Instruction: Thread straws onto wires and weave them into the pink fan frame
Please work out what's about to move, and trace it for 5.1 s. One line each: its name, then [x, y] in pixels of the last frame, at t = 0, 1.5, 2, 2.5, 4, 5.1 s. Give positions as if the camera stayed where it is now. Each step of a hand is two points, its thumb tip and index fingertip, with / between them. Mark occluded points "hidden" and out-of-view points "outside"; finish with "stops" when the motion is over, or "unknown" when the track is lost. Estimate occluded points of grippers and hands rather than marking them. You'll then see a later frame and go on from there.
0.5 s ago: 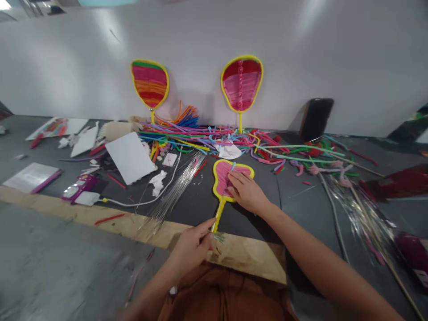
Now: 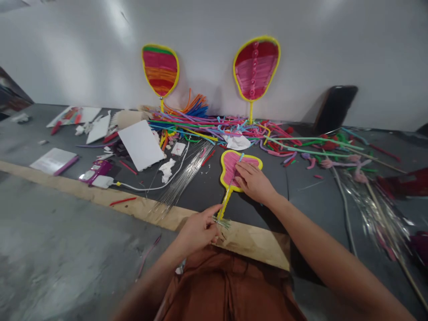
scissors with red and yellow handles: hidden hidden hidden [278, 266] [284, 214] [284, 214]
left hand: [216, 227]/[222, 206] [220, 228]/[222, 206] [219, 229]/[222, 206] [217, 229]/[224, 206] [214, 229]/[218, 217] [219, 230]/[219, 216]

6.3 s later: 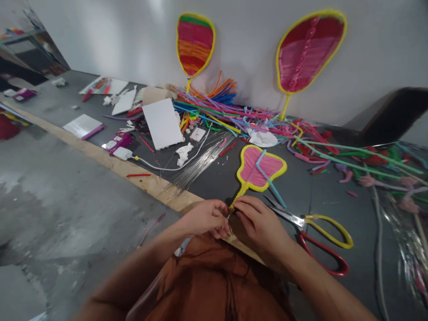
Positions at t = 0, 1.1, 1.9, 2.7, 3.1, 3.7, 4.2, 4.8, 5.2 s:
metal wire with light blue pipe cleaner: [257, 164] [257, 164] [260, 161] [264, 161] [273, 154] [327, 159] [303, 165] [269, 164] [282, 164]
left hand: [227, 225]/[228, 215] [229, 224]/[227, 217] [239, 221]/[231, 220] [241, 214]/[242, 225] [239, 209]/[244, 217] [233, 215]/[233, 214] [234, 216]/[234, 225] [244, 229]/[242, 239] [246, 226]/[240, 236]
right hand: [240, 212]/[231, 206] [240, 209]/[229, 207] [242, 211]/[232, 210] [254, 213]/[242, 212] [268, 204]/[263, 198] [270, 208]/[269, 208] [255, 214]/[256, 216] [244, 222]/[246, 225] [249, 219]/[253, 224]

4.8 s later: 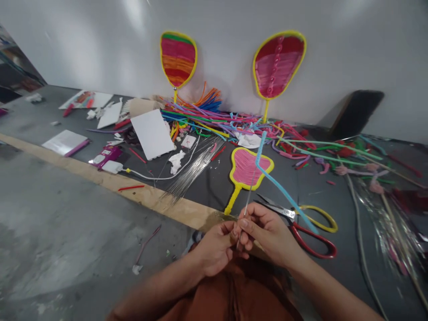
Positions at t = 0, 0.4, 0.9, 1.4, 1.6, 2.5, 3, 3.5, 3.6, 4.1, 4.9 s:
metal wire with light blue pipe cleaner: [257, 164] [269, 163] [271, 169] [269, 166] [265, 160] [251, 160] [253, 159] [250, 158] [249, 159] [249, 163] [249, 163]
left hand: [242, 227]/[241, 238] [244, 225]/[239, 236] [246, 228]/[243, 240] [241, 225]/[244, 232] [232, 232]/[236, 230] [219, 212]/[224, 211] [220, 211]/[225, 211] [225, 208]/[226, 210] [226, 206]/[227, 209] stops
right hand: [241, 220]/[243, 223] [245, 217]/[249, 222] [246, 219]/[250, 224] [251, 204]/[254, 209] [247, 195]/[251, 200] [231, 188]/[237, 194] [232, 186]/[239, 192] [232, 187]/[238, 193] [231, 187]/[237, 193] [249, 184]/[245, 185] [243, 181]/[240, 170]

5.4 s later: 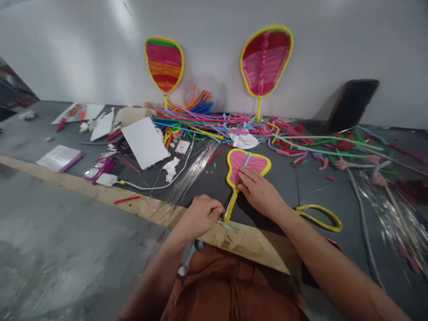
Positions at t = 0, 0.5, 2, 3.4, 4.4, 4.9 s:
metal wire with light blue pipe cleaner: [245, 166] [245, 166] [307, 129] [304, 137] [300, 135] [311, 138]
left hand: [220, 208]/[224, 216] [226, 219]/[225, 221] [284, 193]/[272, 202] [284, 199]/[275, 206] [283, 197]/[272, 198] [284, 198]/[272, 201]
right hand: [239, 185]/[237, 174] [240, 185]/[237, 174] [284, 193]/[280, 197] [286, 194]/[281, 200] [283, 196]/[281, 200] [280, 197]/[273, 190]

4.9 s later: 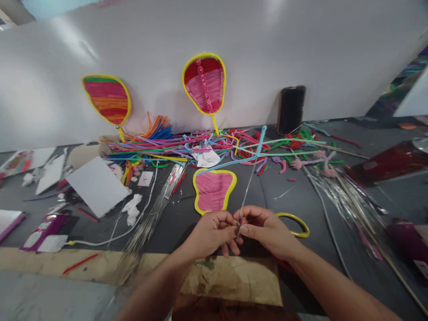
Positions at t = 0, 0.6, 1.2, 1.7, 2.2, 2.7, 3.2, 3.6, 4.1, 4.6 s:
metal wire with light blue pipe cleaner: [257, 157] [265, 158] [276, 162] [277, 162] [278, 162] [283, 164] [283, 168] [281, 172] [272, 171] [272, 171]
left hand: [244, 228]/[237, 229] [244, 228]/[237, 231] [243, 228]/[238, 234] [246, 230]/[240, 234] [245, 230]/[241, 234] [244, 234]/[239, 235] [238, 229]/[241, 235] [239, 236]/[247, 240] [242, 240]/[246, 241] [244, 240]/[245, 241]
right hand: [239, 229]/[235, 219] [240, 224]/[239, 224] [240, 222]/[240, 225] [241, 222]/[241, 227] [242, 222]/[242, 228] [242, 224]/[241, 227] [245, 224]/[244, 228] [247, 229]/[245, 231] [246, 229]/[244, 233] [245, 229]/[244, 234]

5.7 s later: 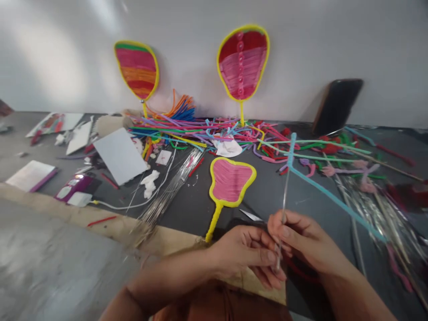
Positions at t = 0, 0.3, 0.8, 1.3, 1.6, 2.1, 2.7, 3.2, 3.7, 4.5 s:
metal wire with light blue pipe cleaner: [290, 166] [273, 173] [276, 170] [285, 168] [288, 168] [282, 173] [283, 170] [272, 164] [266, 164] [267, 165]
left hand: [277, 255]/[275, 254] [269, 263]/[269, 260] [264, 248]/[258, 246] [263, 249]/[259, 251] [262, 250]/[258, 251] [258, 264]/[259, 256] [258, 259]/[258, 257] [257, 257]/[259, 253] [259, 252]/[261, 249] [256, 240]/[257, 246]
right hand: [276, 226]/[277, 236] [266, 235]/[268, 244] [261, 226]/[262, 231] [265, 222]/[265, 226] [267, 224]/[268, 228] [266, 224]/[269, 230] [261, 230]/[263, 230] [257, 235]/[254, 231] [256, 231]/[258, 233] [257, 231]/[259, 234]

